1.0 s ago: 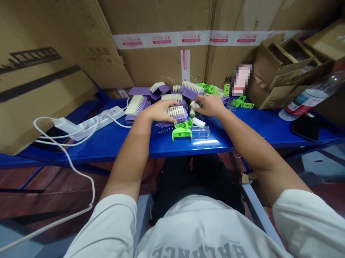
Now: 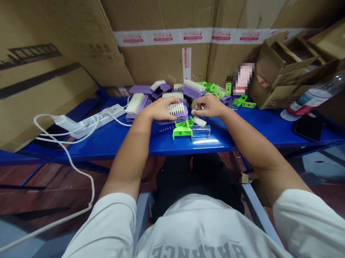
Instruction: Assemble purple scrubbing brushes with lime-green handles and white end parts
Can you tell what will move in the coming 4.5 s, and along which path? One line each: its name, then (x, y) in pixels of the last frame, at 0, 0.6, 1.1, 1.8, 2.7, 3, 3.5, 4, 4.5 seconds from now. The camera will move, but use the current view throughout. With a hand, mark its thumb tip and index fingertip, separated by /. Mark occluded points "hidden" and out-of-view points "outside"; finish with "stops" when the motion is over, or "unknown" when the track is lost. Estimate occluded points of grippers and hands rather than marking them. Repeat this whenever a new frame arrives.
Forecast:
purple scrubbing brush with white bristles: (174, 113) (174, 102) (170, 95) (168, 93) (171, 95) (171, 95) (174, 98) (175, 102) (177, 103)
lime-green plastic handle piece: (184, 124) (183, 121) (186, 109) (193, 94) (200, 91) (201, 93) (203, 93) (202, 96) (201, 99)
left hand: (175, 119)/(181, 103) (174, 111)/(177, 92) (174, 105)/(173, 83) (175, 102)/(171, 80) (172, 104)/(172, 85) (171, 105)/(172, 85) (173, 106)/(175, 88) (175, 109)/(178, 92) (176, 112)/(180, 95)
right hand: (192, 113)/(190, 109) (189, 123)/(185, 117) (191, 114)/(188, 106) (193, 100)/(194, 93) (192, 107)/(198, 80) (192, 108)/(196, 85) (193, 108)/(198, 86) (195, 109)/(194, 86) (193, 112)/(192, 90)

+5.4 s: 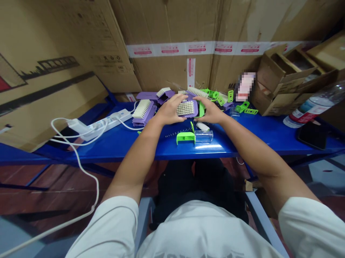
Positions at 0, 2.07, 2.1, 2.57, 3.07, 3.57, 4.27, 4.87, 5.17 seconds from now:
purple scrubbing brush with white bristles: (184, 110) (186, 113) (185, 112) (184, 112) (185, 111) (186, 110) (189, 96) (187, 103) (187, 106)
lime-green plastic handle piece: (201, 109) (203, 110) (203, 110) (203, 110) (201, 111) (202, 109) (209, 101) (207, 104) (206, 106)
right hand: (193, 122)/(189, 100) (195, 121)/(193, 104) (195, 121)/(192, 104) (194, 122)/(191, 103) (194, 121)/(191, 104) (194, 120)/(191, 102) (195, 111)/(199, 90) (195, 116)/(196, 92) (195, 117)/(194, 94)

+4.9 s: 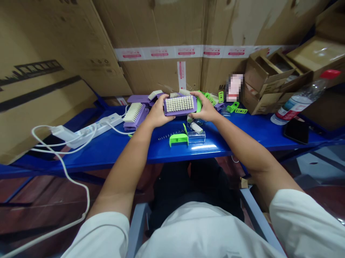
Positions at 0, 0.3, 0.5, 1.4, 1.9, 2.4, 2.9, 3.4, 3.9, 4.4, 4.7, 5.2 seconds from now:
lime-green plastic handle piece: (199, 105) (198, 108) (198, 107) (198, 110) stops
left hand: (172, 118)/(170, 97) (173, 120)/(171, 101) (173, 120)/(171, 102) (172, 121)/(172, 102) stops
right hand: (188, 117)/(188, 94) (188, 119)/(186, 96) (188, 119)/(186, 97) (189, 122)/(184, 101) (190, 122)/(184, 102) (190, 121)/(184, 102) (190, 122)/(183, 103) stops

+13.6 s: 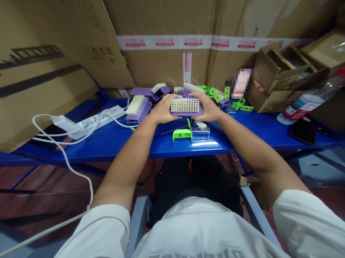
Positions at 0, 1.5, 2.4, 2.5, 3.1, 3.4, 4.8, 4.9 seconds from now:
purple scrubbing brush with white bristles: (186, 106) (186, 106) (187, 106) (187, 107) (187, 103) (189, 100) (195, 94) (195, 94)
left hand: (177, 118)/(180, 99) (178, 119)/(181, 99) (178, 119)/(180, 99) (178, 119)/(180, 99) (178, 115)/(179, 94) (181, 111)/(175, 86) (188, 125)/(187, 123) (188, 125)/(186, 123)
right hand: (192, 122)/(186, 97) (190, 122)/(186, 96) (191, 121)/(186, 96) (191, 121)/(186, 96) (190, 118)/(188, 90) (191, 113)/(192, 89) (197, 106)/(201, 84) (196, 106)/(201, 84)

